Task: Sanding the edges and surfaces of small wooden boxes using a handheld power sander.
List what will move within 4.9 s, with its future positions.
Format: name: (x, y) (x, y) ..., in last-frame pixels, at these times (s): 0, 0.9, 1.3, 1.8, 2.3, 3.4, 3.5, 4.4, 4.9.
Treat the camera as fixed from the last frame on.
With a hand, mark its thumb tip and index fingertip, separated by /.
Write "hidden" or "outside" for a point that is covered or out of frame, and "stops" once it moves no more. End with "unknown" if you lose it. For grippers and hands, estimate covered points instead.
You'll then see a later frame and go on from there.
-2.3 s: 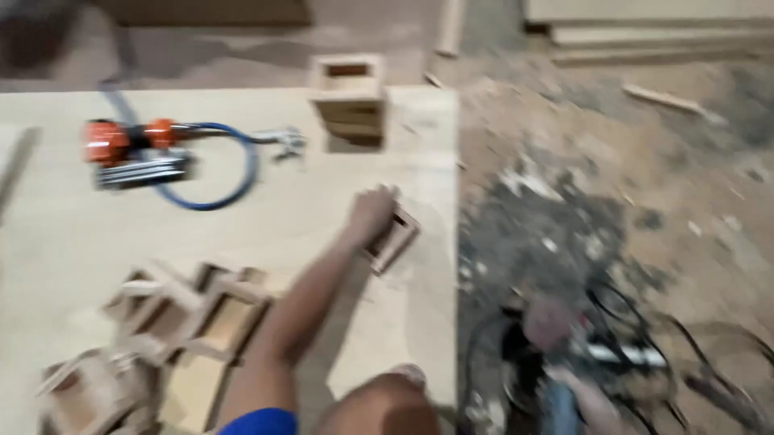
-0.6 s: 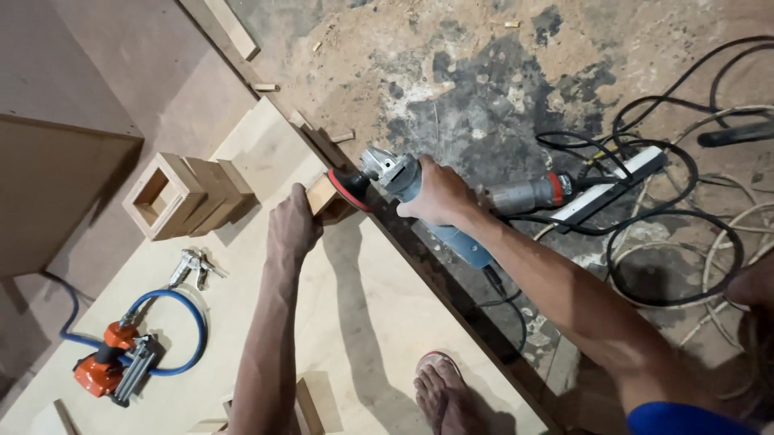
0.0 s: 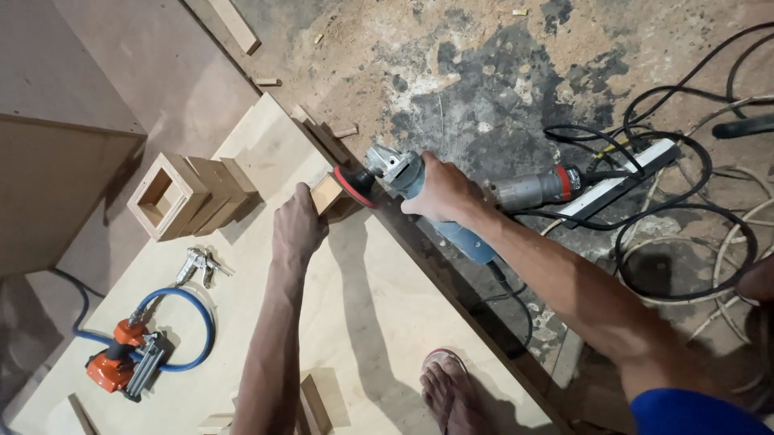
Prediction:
blue power sander with red disc: (421, 190) (433, 191) (429, 191) (429, 191) (422, 184) (436, 190) (431, 188) (479, 212) (481, 207)
small wooden box: (335, 196) (334, 198) (335, 198) (334, 199) (334, 199) (334, 197) (334, 199) (325, 198) (333, 215)
left hand: (320, 220)/(308, 203) (320, 221)/(306, 204) (319, 222)/(306, 204) (319, 221)/(307, 204) (318, 223)/(305, 203) (318, 222)/(305, 203) (319, 222)/(305, 203) (312, 219)/(295, 209) (338, 238)/(312, 219)
right hand: (396, 211)/(421, 169) (411, 202)/(431, 177) (407, 204)/(427, 176) (409, 208)/(427, 176) (397, 201)/(417, 165) (413, 205)/(433, 175) (407, 206)/(427, 176) (449, 224)/(468, 195) (456, 223)/(478, 190)

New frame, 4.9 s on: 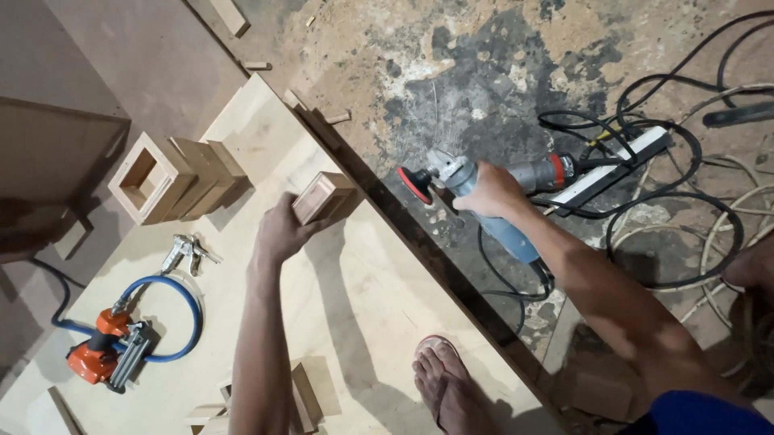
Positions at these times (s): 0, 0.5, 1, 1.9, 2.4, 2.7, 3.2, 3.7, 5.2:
blue power sander with red disc: (474, 191) (431, 169) (426, 166) (425, 164) (432, 174) (444, 176) (427, 168) (441, 176) (458, 182)
small wooden box: (324, 199) (334, 182) stops
left hand: (329, 223)/(302, 204) (326, 208)/(312, 193) (326, 209)/(309, 196) (336, 197)/(307, 190) (337, 198)/(308, 192) (336, 198)/(307, 192) (336, 198)/(308, 192) (337, 198)/(307, 194) (318, 212)/(307, 189)
right hand: (449, 207)/(472, 175) (404, 188)/(427, 149) (401, 190)/(424, 151) (398, 183)/(422, 150) (410, 184)/(430, 155) (420, 189)/(444, 160) (402, 185)/(422, 152) (419, 189)/(440, 158) (429, 201)/(454, 164)

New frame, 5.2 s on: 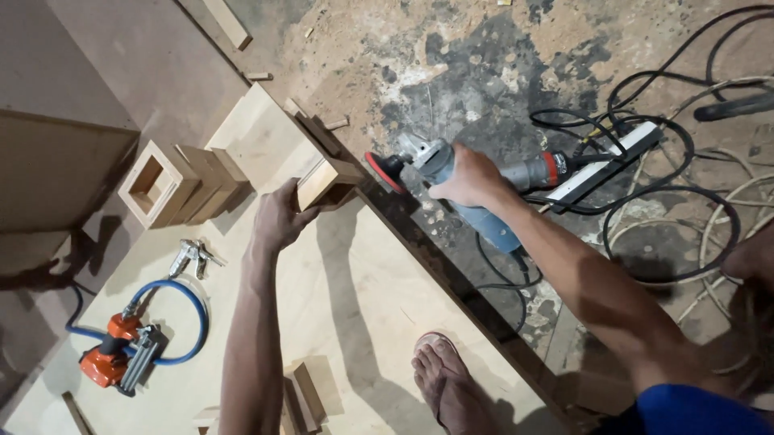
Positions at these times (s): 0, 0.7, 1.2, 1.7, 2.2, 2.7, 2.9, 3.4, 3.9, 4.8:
blue power sander with red disc: (450, 178) (417, 168) (422, 173) (450, 185) (430, 173) (422, 172) (417, 166) (426, 177) (422, 172) (504, 196)
small wooden box: (327, 184) (323, 183) (323, 186) (329, 185) (330, 185) (330, 182) (330, 186) (331, 183) (332, 184) (322, 212)
left hand: (317, 212)/(306, 189) (319, 214)/(304, 192) (318, 213)/(306, 187) (317, 212)/(300, 193) (330, 212)/(308, 190) (329, 205)/(307, 193) (328, 207)/(307, 188) (328, 211)/(307, 189) (331, 206)/(304, 193) (318, 237)/(303, 216)
right hand: (422, 196)/(446, 160) (391, 187)/(416, 148) (399, 191)/(421, 156) (430, 193)/(450, 169) (406, 189)/(425, 156) (397, 187)/(416, 156) (393, 185)/(413, 151) (407, 191)/(424, 162) (403, 186)/(418, 158) (469, 209)/(502, 176)

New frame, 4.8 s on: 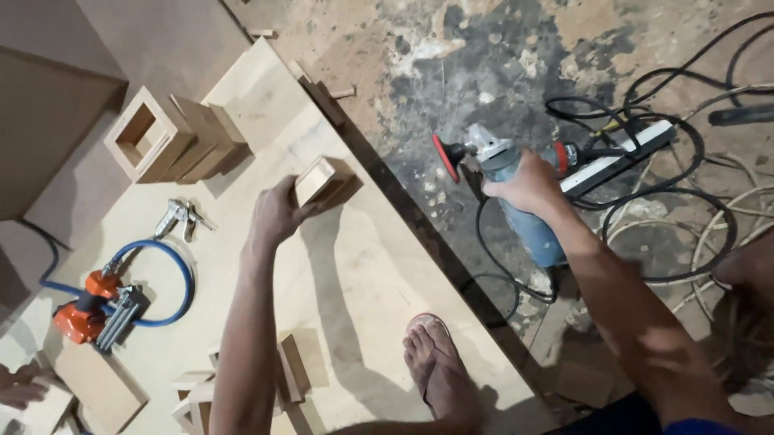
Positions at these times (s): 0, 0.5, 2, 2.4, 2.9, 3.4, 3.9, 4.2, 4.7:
blue power sander with red disc: (514, 181) (448, 151) (442, 157) (447, 154) (438, 149) (451, 160) (504, 198) (486, 185) (450, 158)
small wooden box: (323, 182) (341, 156) (332, 165) (332, 161) (334, 162) (332, 162) (313, 166) (325, 155) (331, 150)
left hand: (317, 208)/(303, 185) (346, 173)/(322, 165) (344, 176)/(323, 165) (342, 174)/(323, 163) (344, 174)/(321, 166) (342, 174)/(317, 169) (321, 189)/(308, 166) (323, 189)/(294, 142) (328, 178)/(305, 161)
right hand: (478, 191)/(513, 161) (413, 167)/(441, 133) (420, 169)/(438, 142) (422, 166)/(444, 133) (412, 163)/(434, 132) (430, 169)/(455, 134) (472, 208)/(500, 177) (455, 199)/(485, 168) (418, 172)/(444, 134)

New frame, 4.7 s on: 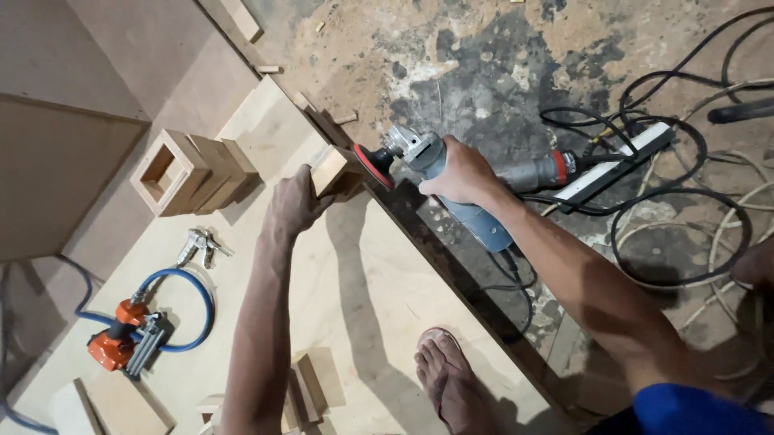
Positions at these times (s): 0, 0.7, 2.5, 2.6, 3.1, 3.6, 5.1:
blue power sander with red disc: (445, 173) (429, 166) (565, 212) (554, 206) hidden hidden (449, 185)
small wooden box: (335, 173) (334, 178) (328, 227) (316, 225) (296, 322) stops
small wooden box: (166, 172) (166, 172) (166, 172) (166, 172) (166, 172) (203, 165) (335, 182)
left hand: (332, 200)/(309, 185) (329, 201)/(308, 184) (305, 269)/(286, 248) (297, 272)/(281, 250) (141, 312)/(128, 317) (203, 178)/(189, 187) (331, 198)/(317, 189)
right hand: (415, 188)/(439, 151) (401, 182)/(427, 146) (528, 212)/(528, 211) (532, 210)/(536, 217) unknown

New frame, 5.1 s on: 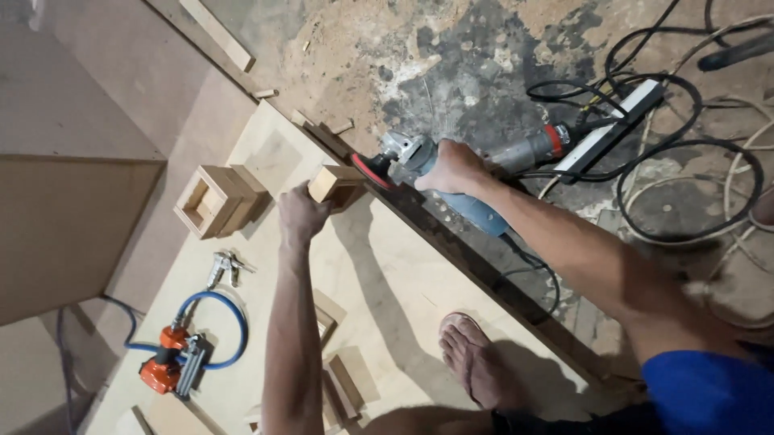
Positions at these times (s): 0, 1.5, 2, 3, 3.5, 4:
blue power sander with red disc: (438, 169) (422, 164) (436, 163) (428, 170) (481, 187) (452, 167)
small wooden box: (337, 185) (340, 184) (339, 184) (336, 191) (320, 222) (340, 186)
left hand: (333, 199)/(320, 193) (340, 192)/(325, 189) (338, 198)/(325, 191) (338, 197)/(323, 194) (321, 232)/(285, 213) (344, 208)/(320, 193)
right hand: (411, 184)/(441, 156) (394, 184)/(419, 155) (411, 180)/(437, 159) (401, 183)/(418, 163) (451, 196)/(472, 172) (417, 188)/(447, 159)

